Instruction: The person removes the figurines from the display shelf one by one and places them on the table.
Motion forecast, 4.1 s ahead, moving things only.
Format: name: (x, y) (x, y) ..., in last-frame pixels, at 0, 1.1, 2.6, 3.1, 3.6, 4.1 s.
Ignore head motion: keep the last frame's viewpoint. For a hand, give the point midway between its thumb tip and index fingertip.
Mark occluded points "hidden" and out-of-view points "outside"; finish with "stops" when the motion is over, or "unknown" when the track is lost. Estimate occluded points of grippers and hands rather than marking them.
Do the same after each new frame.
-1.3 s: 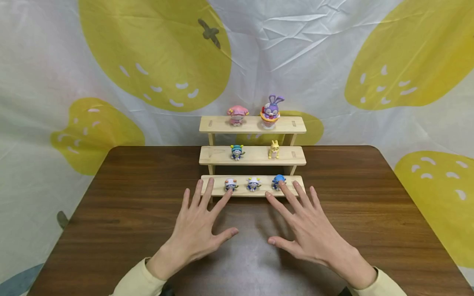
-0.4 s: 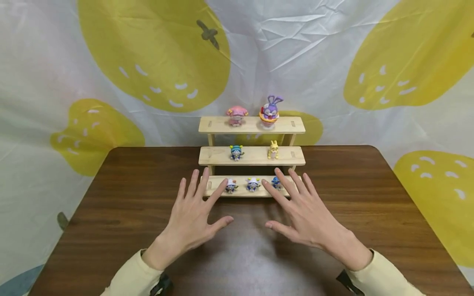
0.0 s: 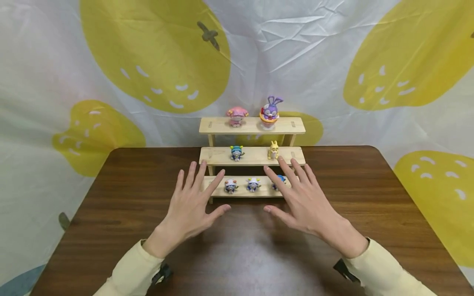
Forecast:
left hand: (230, 186) (224, 165) (214, 152) stops
right hand: (266, 184) (272, 132) (272, 113) (272, 112) (273, 113) (269, 119)

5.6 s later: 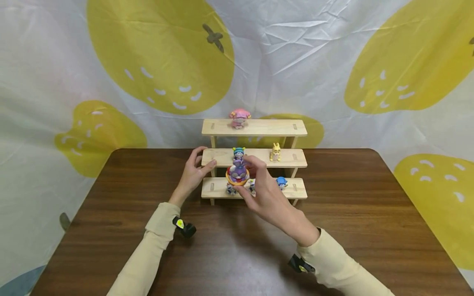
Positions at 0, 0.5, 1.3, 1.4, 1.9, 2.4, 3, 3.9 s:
purple rabbit figurine in a bowl: (238, 174) (229, 188) (220, 206) (220, 207) (222, 216) stops
right hand: (241, 171) (232, 186) (223, 204) (224, 205) (226, 212) (227, 211) (231, 198) (238, 149)

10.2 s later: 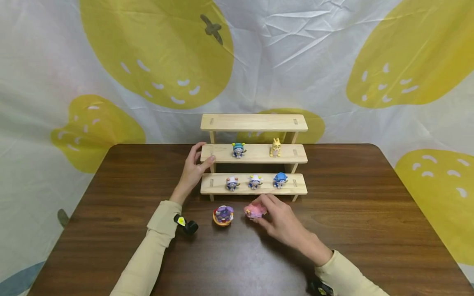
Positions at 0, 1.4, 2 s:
right hand: (255, 209) (264, 191) (268, 163)

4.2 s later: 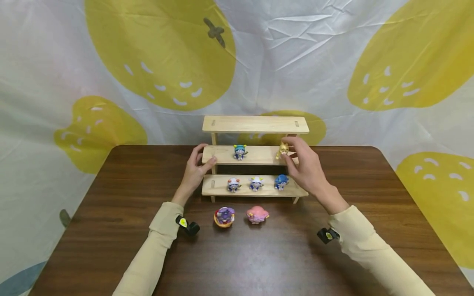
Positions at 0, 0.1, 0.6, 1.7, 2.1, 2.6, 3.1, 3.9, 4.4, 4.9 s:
yellow rabbit figurine: hidden (284, 152) (287, 161) (292, 194) (290, 202) (287, 209) stops

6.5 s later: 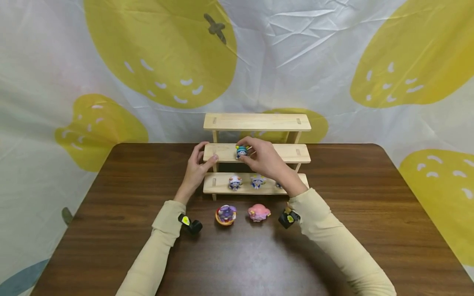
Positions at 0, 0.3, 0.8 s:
gray figurine with teal hat: hidden (241, 152) (236, 162)

